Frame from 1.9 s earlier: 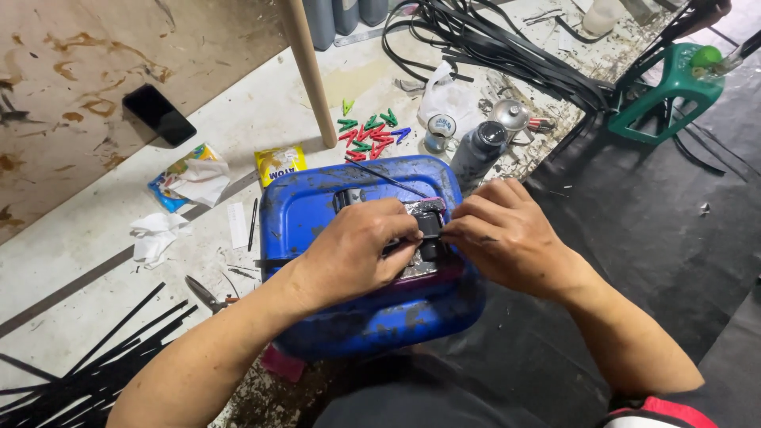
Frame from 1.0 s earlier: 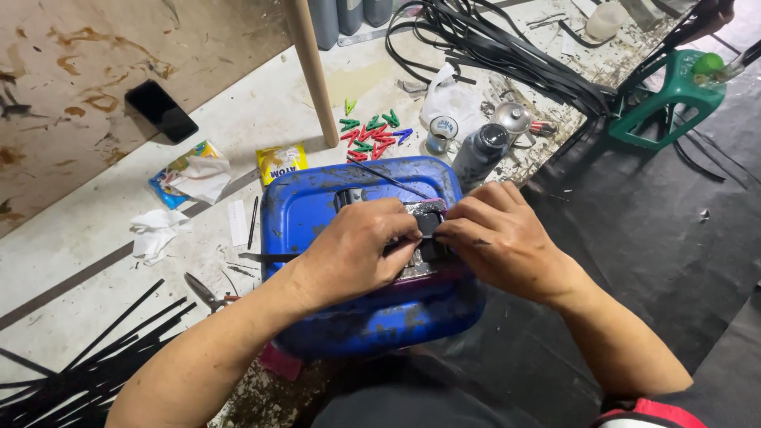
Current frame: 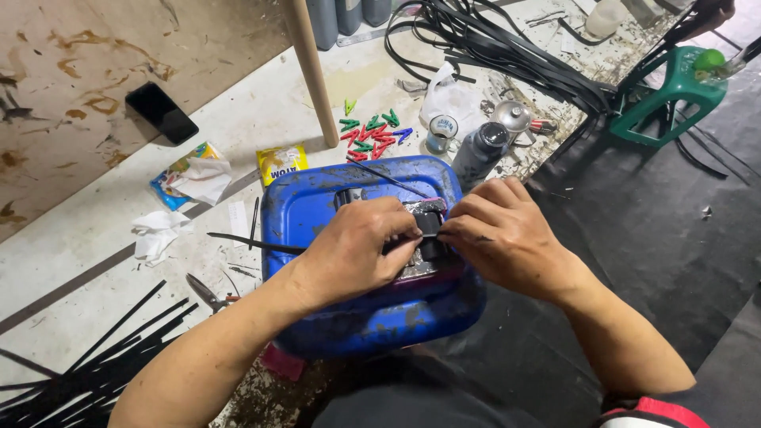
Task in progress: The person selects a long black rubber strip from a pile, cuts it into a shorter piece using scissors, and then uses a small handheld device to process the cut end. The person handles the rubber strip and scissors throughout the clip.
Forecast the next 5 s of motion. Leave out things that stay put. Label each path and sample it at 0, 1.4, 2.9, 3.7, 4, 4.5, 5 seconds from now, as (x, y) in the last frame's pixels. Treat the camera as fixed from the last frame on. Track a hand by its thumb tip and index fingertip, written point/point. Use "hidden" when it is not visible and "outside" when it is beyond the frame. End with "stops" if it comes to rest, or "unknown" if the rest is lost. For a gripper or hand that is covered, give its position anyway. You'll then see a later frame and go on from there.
long black rubber strip: (430, 235) (429, 235) (431, 237) (426, 235) (441, 233) (453, 233) (472, 231)
left hand: (412, 240)/(417, 239) (414, 240)/(416, 242) (416, 240)/(417, 241) (409, 239)/(414, 238) (408, 240)/(415, 240) (408, 240)/(413, 249) (426, 231)/(435, 238)
right hand: (441, 228)/(447, 231) (437, 231)/(442, 230) (442, 231)/(446, 230) (437, 229)/(442, 227) (462, 224)/(468, 225) (473, 227)/(474, 226) (496, 225)/(499, 224)

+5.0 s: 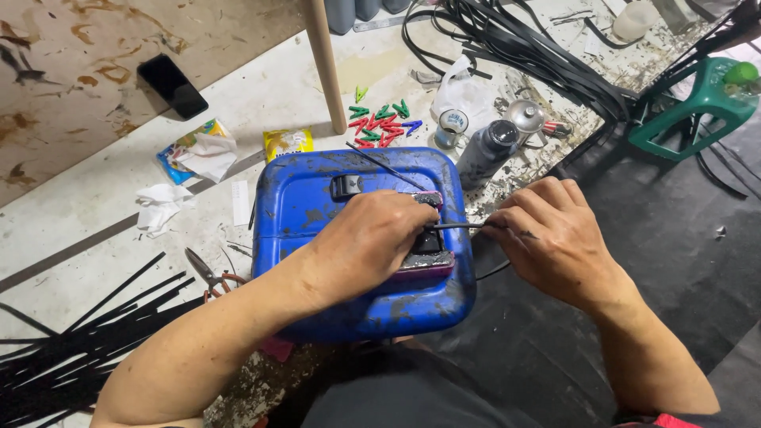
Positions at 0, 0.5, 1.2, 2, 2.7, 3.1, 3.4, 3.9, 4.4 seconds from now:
long black rubber strip: (466, 226) (483, 226) (502, 228) (529, 272) (454, 412) outside outside outside outside
left hand: (420, 222)/(428, 229) (427, 222)/(446, 223) (440, 219)/(446, 221) (472, 258)/(487, 252) (414, 406)/(416, 412) outside outside outside outside
right hand: (492, 222)/(495, 221) (506, 223)/(520, 224) (520, 230)/(533, 227) (542, 273)/(558, 281) (470, 410)/(467, 416) outside outside outside outside

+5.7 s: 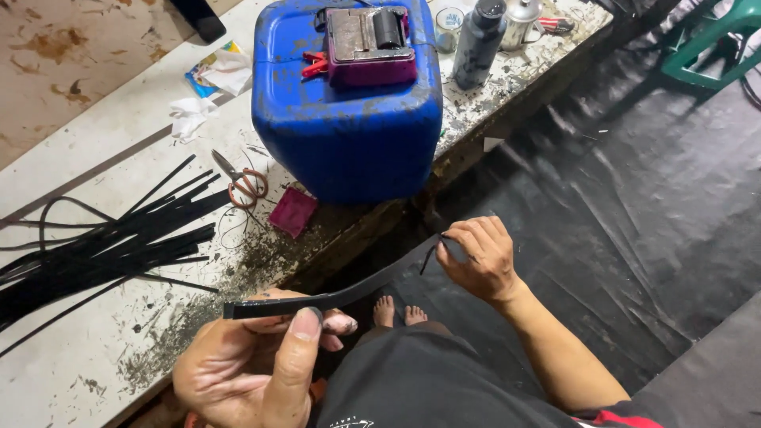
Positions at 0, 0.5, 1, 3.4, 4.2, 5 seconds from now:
long black rubber strip: (410, 258) (399, 280) (375, 287) outside outside hidden
left hand: (308, 308)/(315, 312) (299, 340)/(328, 343) (252, 393)/(295, 397) outside outside unknown
right hand: (439, 237)/(448, 237) (427, 245)/(433, 243) (405, 247)/(409, 245) outside outside unknown

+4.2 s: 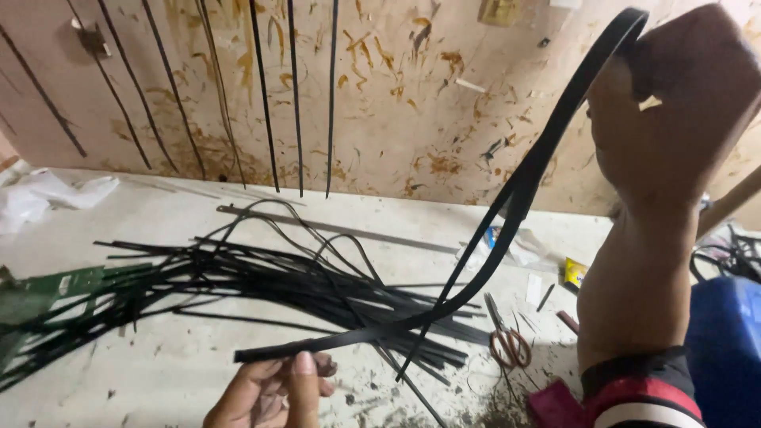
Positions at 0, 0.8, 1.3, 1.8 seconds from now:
long black rubber strip: (559, 119) outside outside outside
left hand: (305, 355)/(308, 352) outside outside outside
right hand: (622, 57)/(629, 64) outside outside (473, 98)/(482, 102)

